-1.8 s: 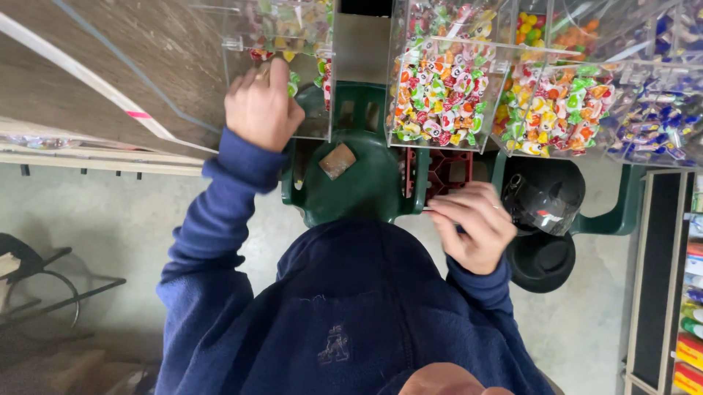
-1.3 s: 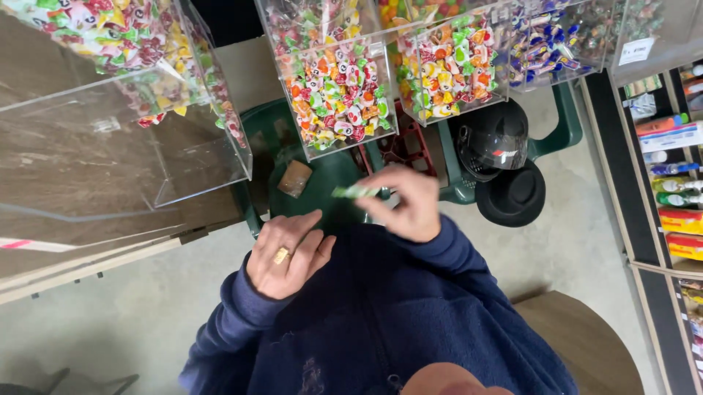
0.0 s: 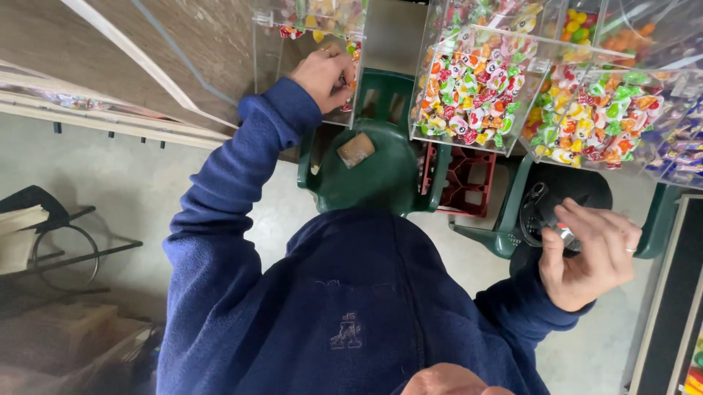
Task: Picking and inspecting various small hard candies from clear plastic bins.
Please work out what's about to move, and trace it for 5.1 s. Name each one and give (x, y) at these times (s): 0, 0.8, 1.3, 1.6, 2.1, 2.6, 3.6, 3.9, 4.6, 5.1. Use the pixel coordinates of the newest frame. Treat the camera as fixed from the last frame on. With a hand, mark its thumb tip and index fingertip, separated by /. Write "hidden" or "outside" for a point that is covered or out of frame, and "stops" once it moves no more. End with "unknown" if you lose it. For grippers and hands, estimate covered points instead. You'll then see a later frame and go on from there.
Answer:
dark red wrapped candy: (347, 99) (343, 84) (396, 235) (449, 215) hidden hidden hidden hidden hidden hidden
orange wrapped candy: hidden (353, 85) (353, 85) (353, 85) (353, 85) (353, 85) (381, 216) (407, 216) hidden hidden
left hand: (348, 91)/(345, 78) (349, 99)/(341, 66) (391, 241)/(398, 211) (404, 244)/(417, 195) (379, 214)/(378, 186) (333, 80)/(343, 65) (403, 213)/(400, 204) (406, 225)/(415, 216) (354, 164)/(360, 154) (336, 51)/(336, 51)
right hand: (540, 223)/(560, 213) (485, 213)/(500, 209) (417, 236)/(415, 225) (480, 230)/(479, 223) (626, 122)/(634, 117) (578, 203)/(586, 186) (408, 222)/(420, 207) (443, 226)/(447, 222) (595, 120)/(589, 111) (560, 189)/(567, 183)

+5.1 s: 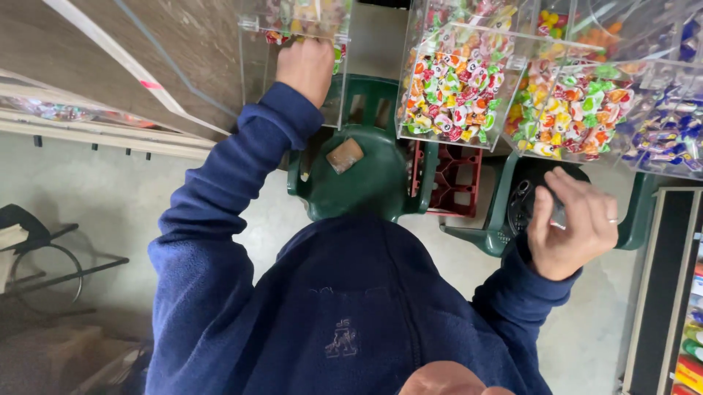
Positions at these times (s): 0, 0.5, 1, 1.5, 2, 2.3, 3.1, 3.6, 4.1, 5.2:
yellow wrapped candy: hidden (382, 190) (544, 170) hidden hidden hidden hidden hidden hidden hidden
green wrapped candy: hidden (352, 66) (352, 66) (352, 66) (342, 80) (336, 87) (436, 205) (626, 100) hidden hidden
green wrapped candy: hidden (327, 58) (327, 58) (327, 58) (327, 58) (327, 58) (327, 58) (327, 58) (327, 58) (392, 235)
left hand: (320, 57)/(320, 57) (357, 198)/(354, 194) (370, 235)/(371, 205) (334, 135)/(331, 124) (326, 69)/(336, 52) (327, 87)/(324, 72) (401, 232)/(405, 198) (381, 221)/(383, 198) (300, 95)/(298, 74) (385, 247)/(386, 228)
right hand: (545, 185)/(551, 180) (419, 229)/(438, 194) (547, 192)/(560, 196) (576, 100)/(592, 113) (570, 171)/(584, 176) (532, 205)/(551, 218) (454, 214)/(463, 210) (613, 112)/(615, 113) (573, 170)/(576, 158) (401, 240)/(404, 228)

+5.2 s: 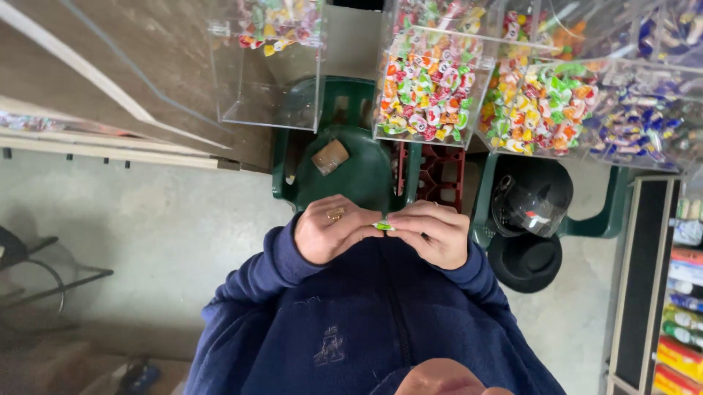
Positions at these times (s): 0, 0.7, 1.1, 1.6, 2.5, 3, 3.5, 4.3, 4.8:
yellow wrapped candy: (275, 46) (275, 46) (275, 46) hidden hidden (412, 178) hidden hidden hidden
dark red wrapped candy: hidden hidden hidden hidden (293, 46) (293, 46) (293, 46) (347, 137) (383, 199)
left hand: (378, 237)/(377, 217) (372, 212)/(373, 186) (290, 122)/(298, 104) (293, 49)/(291, 32) (289, 89)/(291, 81) (377, 199)/(372, 171) (344, 163)/(346, 155) (271, 63)/(270, 68) (365, 204)/(365, 192)
right hand: (393, 229)/(395, 218) (609, 102)/(609, 99) (574, 152)/(583, 144) (443, 213)/(456, 200) (362, 159)/(366, 143) (454, 178)/(460, 176) (549, 98)/(565, 102) (435, 181)/(452, 185) (388, 206)/(387, 193)

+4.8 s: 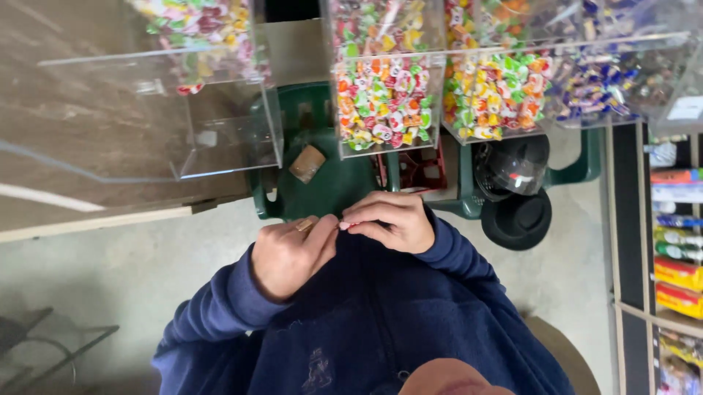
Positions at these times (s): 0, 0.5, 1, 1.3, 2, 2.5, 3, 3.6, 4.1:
dark red wrapped candy: (347, 225) (513, 86) hidden hidden hidden hidden hidden hidden hidden
yellow wrapped candy: hidden hidden hidden (208, 85) (414, 174) hidden hidden hidden hidden
orange wrapped candy: hidden hidden hidden (189, 90) (189, 90) hidden hidden hidden (361, 223)
left hand: (332, 234)/(328, 223) (246, 129)/(230, 88) (220, 90)/(217, 54) (225, 115)/(214, 104) (334, 230)/(332, 207) (229, 109)/(216, 63) (213, 95)/(213, 62) (209, 117)/(211, 121) (338, 243)/(340, 233)
right hand: (357, 228)/(352, 216) (498, 75)/(508, 70) (495, 112)/(499, 105) (472, 154)/(486, 142) (426, 176)/(438, 169) (502, 84)/(506, 77) (488, 124)/(510, 109) (433, 175)/(452, 156) (347, 239)/(347, 212)

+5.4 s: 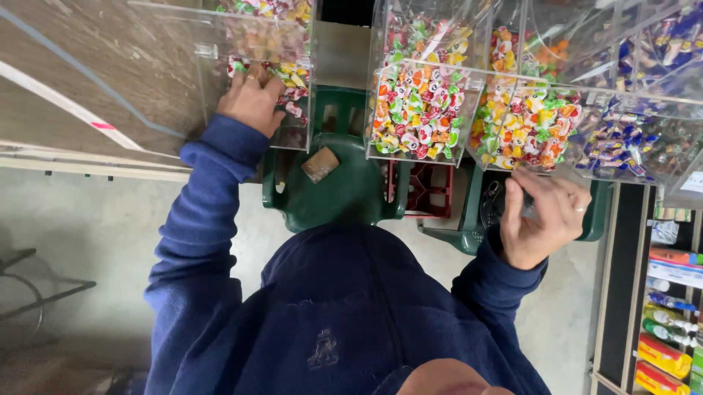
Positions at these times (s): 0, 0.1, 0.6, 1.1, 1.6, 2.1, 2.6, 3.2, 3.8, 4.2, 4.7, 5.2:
green wrapped candy: hidden hidden hidden (337, 205) (535, 140) hidden hidden hidden hidden hidden hidden hidden
dark red wrapped candy: hidden hidden hidden (281, 115) (281, 115) (281, 115) (281, 115) (444, 116) (618, 117) hidden hidden hidden
left hand: (280, 116)/(278, 90) (275, 115)/(273, 92) (250, 100)/(259, 85) (314, 208)/(320, 203) (301, 158)/(306, 149) (291, 115)/(286, 92) (281, 119)/(282, 108) (356, 232)/(362, 220) (292, 113)/(286, 85) (291, 107)/(292, 64) (261, 104)/(264, 87) (375, 242)/(379, 236)
right hand: (510, 174)/(517, 174) (506, 182)/(514, 183) (467, 194)/(477, 193) (370, 236)/(381, 208) (525, 146)/(539, 148) (522, 128)/(524, 118) (503, 198)/(519, 185) (367, 229)/(374, 213) (597, 112)/(615, 124) (579, 116)/(588, 108) (542, 177)/(560, 168) (373, 235)/(384, 214)

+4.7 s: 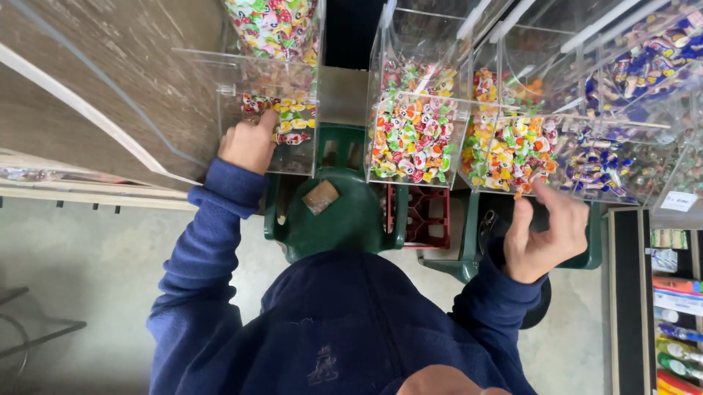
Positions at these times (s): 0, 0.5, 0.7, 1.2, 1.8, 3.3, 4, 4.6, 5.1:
green wrapped candy: hidden hidden (395, 246) (549, 148) (496, 131) hidden hidden hidden hidden
dark red wrapped candy: (292, 138) (292, 138) (292, 138) (292, 138) (292, 138) (460, 186) hidden hidden hidden
yellow wrapped candy: hidden hidden hidden hidden hidden (284, 126) (284, 126) (300, 150) (315, 173)
left hand: (269, 138)/(272, 124) (374, 255)/(377, 249) (383, 255)/(385, 252) (346, 227)/(344, 219) (286, 168)/(287, 161) (354, 240)/(354, 209) (319, 222)/(320, 207) (257, 123)/(252, 121) (292, 184)/(291, 181)
right hand: (520, 193)/(535, 184) (373, 253)/(382, 232) (379, 256)/(389, 236) (539, 154)/(551, 155) (508, 149)/(510, 137) (469, 191)/(480, 190) (519, 139)/(517, 136) (467, 210)/(478, 197) (351, 214)/(357, 185)

